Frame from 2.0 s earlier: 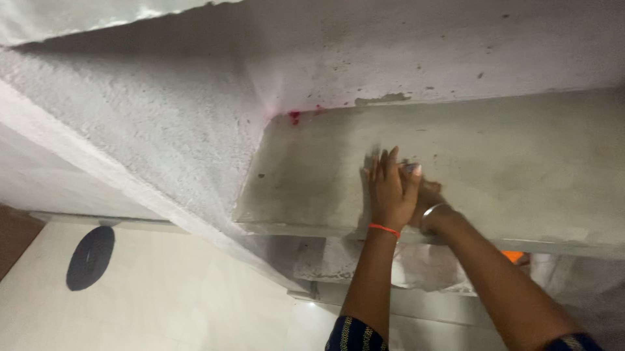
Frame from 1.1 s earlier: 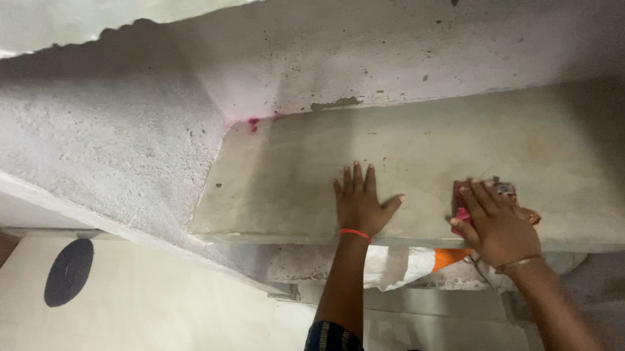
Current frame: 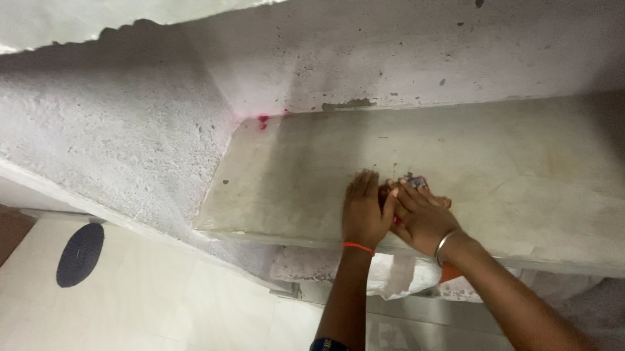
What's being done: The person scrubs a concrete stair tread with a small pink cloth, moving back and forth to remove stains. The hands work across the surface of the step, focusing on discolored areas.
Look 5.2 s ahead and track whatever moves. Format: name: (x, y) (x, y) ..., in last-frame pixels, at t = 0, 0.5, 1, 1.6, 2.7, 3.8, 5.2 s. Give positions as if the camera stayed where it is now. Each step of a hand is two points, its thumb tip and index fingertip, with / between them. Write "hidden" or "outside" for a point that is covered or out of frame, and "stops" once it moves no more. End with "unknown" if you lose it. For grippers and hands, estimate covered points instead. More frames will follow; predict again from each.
small pink patterned cloth: (410, 197) (473, 168) (519, 220) (584, 229) (511, 161) outside (458, 220)
left hand: (394, 191)/(374, 174) (394, 189)/(374, 175) (394, 195)/(373, 177) (394, 201)/(373, 178) (533, 206)/(480, 170) (533, 201)/(484, 168) (441, 188)/(436, 192)
right hand: (389, 225)/(388, 190) (440, 187)/(451, 151) (470, 236)/(493, 198) (542, 243)/(555, 206) (480, 187)/(481, 148) (619, 122)/outside (471, 206)/(480, 165)

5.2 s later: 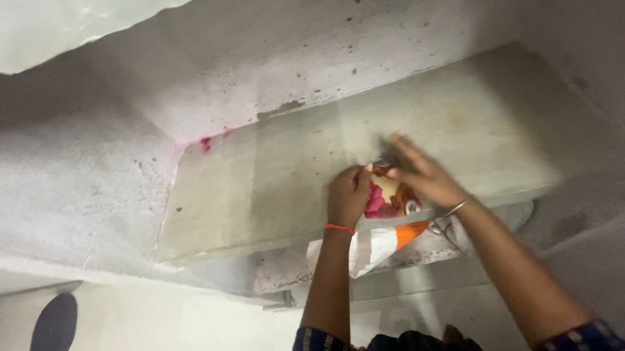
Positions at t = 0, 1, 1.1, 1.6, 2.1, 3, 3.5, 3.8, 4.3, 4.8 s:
small pink patterned cloth: (389, 192) (290, 175) (258, 189) (240, 206) (376, 175) (201, 209) (208, 195) (289, 148) (392, 122) (260, 161)
left hand: (367, 167)/(367, 172) (314, 172)/(292, 153) (277, 177)/(254, 167) (261, 190)/(238, 183) (405, 172)/(385, 146) (218, 192)/(197, 190) (230, 165)/(202, 171) (309, 127)/(288, 124) (414, 142)/(424, 122) (276, 151)/(267, 154)
right hand: (394, 177)/(396, 140) (412, 173)/(420, 149) (412, 173)/(420, 149) (411, 174)/(418, 148) (422, 169)/(421, 149) (429, 167)/(429, 149) (429, 165)/(433, 152) (427, 165)/(429, 152) (433, 167)/(430, 151) (432, 164)/(431, 149)

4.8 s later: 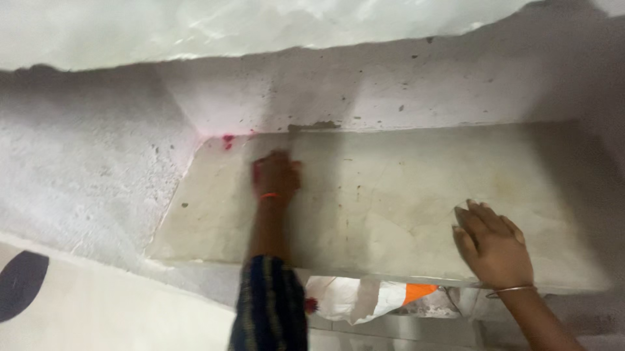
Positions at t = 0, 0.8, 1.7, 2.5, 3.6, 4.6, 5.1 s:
small pink patterned cloth: (273, 174) (213, 239) (380, 230) (370, 207) (430, 208) (555, 180) (551, 225)
left hand: (293, 168)/(282, 167) (240, 227)/(222, 205) (414, 228)/(394, 196) (397, 209)/(386, 189) (456, 220)/(446, 190) (590, 206)/(596, 169) (588, 273)/(597, 223)
right hand: (459, 230)/(460, 211) (457, 230)/(458, 211) (459, 234)/(459, 212) (457, 232)/(461, 213) (532, 254)/(526, 224) (570, 248)/(610, 216) (581, 254)/(613, 222)

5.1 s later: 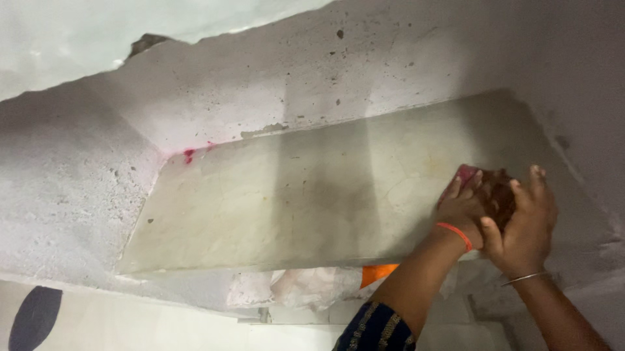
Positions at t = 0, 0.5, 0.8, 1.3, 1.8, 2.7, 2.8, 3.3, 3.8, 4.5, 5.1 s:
small pink patterned cloth: (475, 191) (412, 200) (343, 197) (263, 218) (290, 224) (481, 192) (512, 196) (515, 195) (485, 211) (355, 207) (227, 209)
left hand: (507, 231)/(513, 184) (435, 218)/(432, 187) (361, 209)/(359, 179) (282, 224)/(269, 201) (313, 232)/(301, 204) (519, 209)/(514, 178) (552, 213)/(548, 185) (551, 221)/(555, 190) (523, 239)/(520, 207) (380, 222)/(374, 193) (249, 212)/(237, 190)
right hand: (483, 213)/(516, 181) (496, 208)/(518, 195) (494, 207)/(509, 193) (496, 208)/(504, 205) (474, 205)/(485, 226) (576, 215)/(578, 190) (578, 219)/(582, 192) (583, 219)/(586, 196) (563, 212)/(571, 191) (412, 209)/(428, 178) (343, 218)/(355, 192)

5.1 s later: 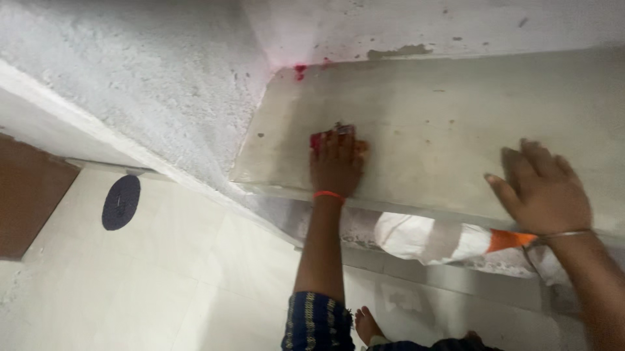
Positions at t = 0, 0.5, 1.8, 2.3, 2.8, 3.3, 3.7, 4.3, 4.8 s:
small pink patterned cloth: (335, 146) (264, 148) (415, 101) (521, 117) (582, 108) outside outside outside outside
left hand: (359, 154)/(350, 127) (283, 154)/(274, 131) (440, 108)/(434, 80) (556, 131)/(552, 100) (622, 123)/(622, 88) outside outside outside outside
right hand: (492, 179)/(511, 150) (501, 190)/(518, 183) (488, 186)/(511, 158) (536, 181)/(545, 165) outside outside outside outside outside

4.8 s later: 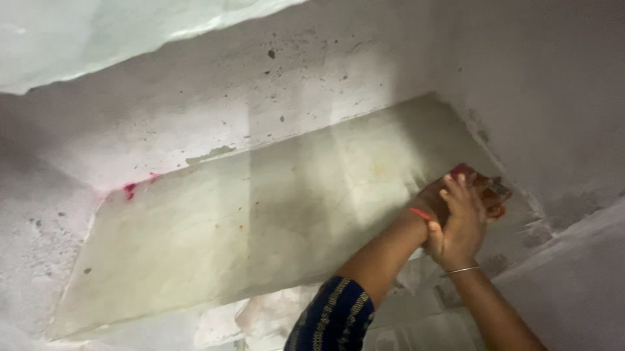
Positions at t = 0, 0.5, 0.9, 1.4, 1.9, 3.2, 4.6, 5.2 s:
small pink patterned cloth: (475, 190) (435, 189) (348, 192) (201, 220) (163, 268) (120, 265) (146, 202) (144, 205)
left hand: (463, 220)/(480, 196) (454, 228)/(457, 187) (370, 208)/(368, 177) (220, 220)/(215, 213) (191, 269)/(169, 246) (146, 264)/(128, 243) (167, 194)/(142, 184) (166, 185)/(135, 189)
right hand: (431, 217)/(444, 191) (442, 198)/(458, 181) (433, 201)/(449, 193) (438, 197)/(450, 211) unknown

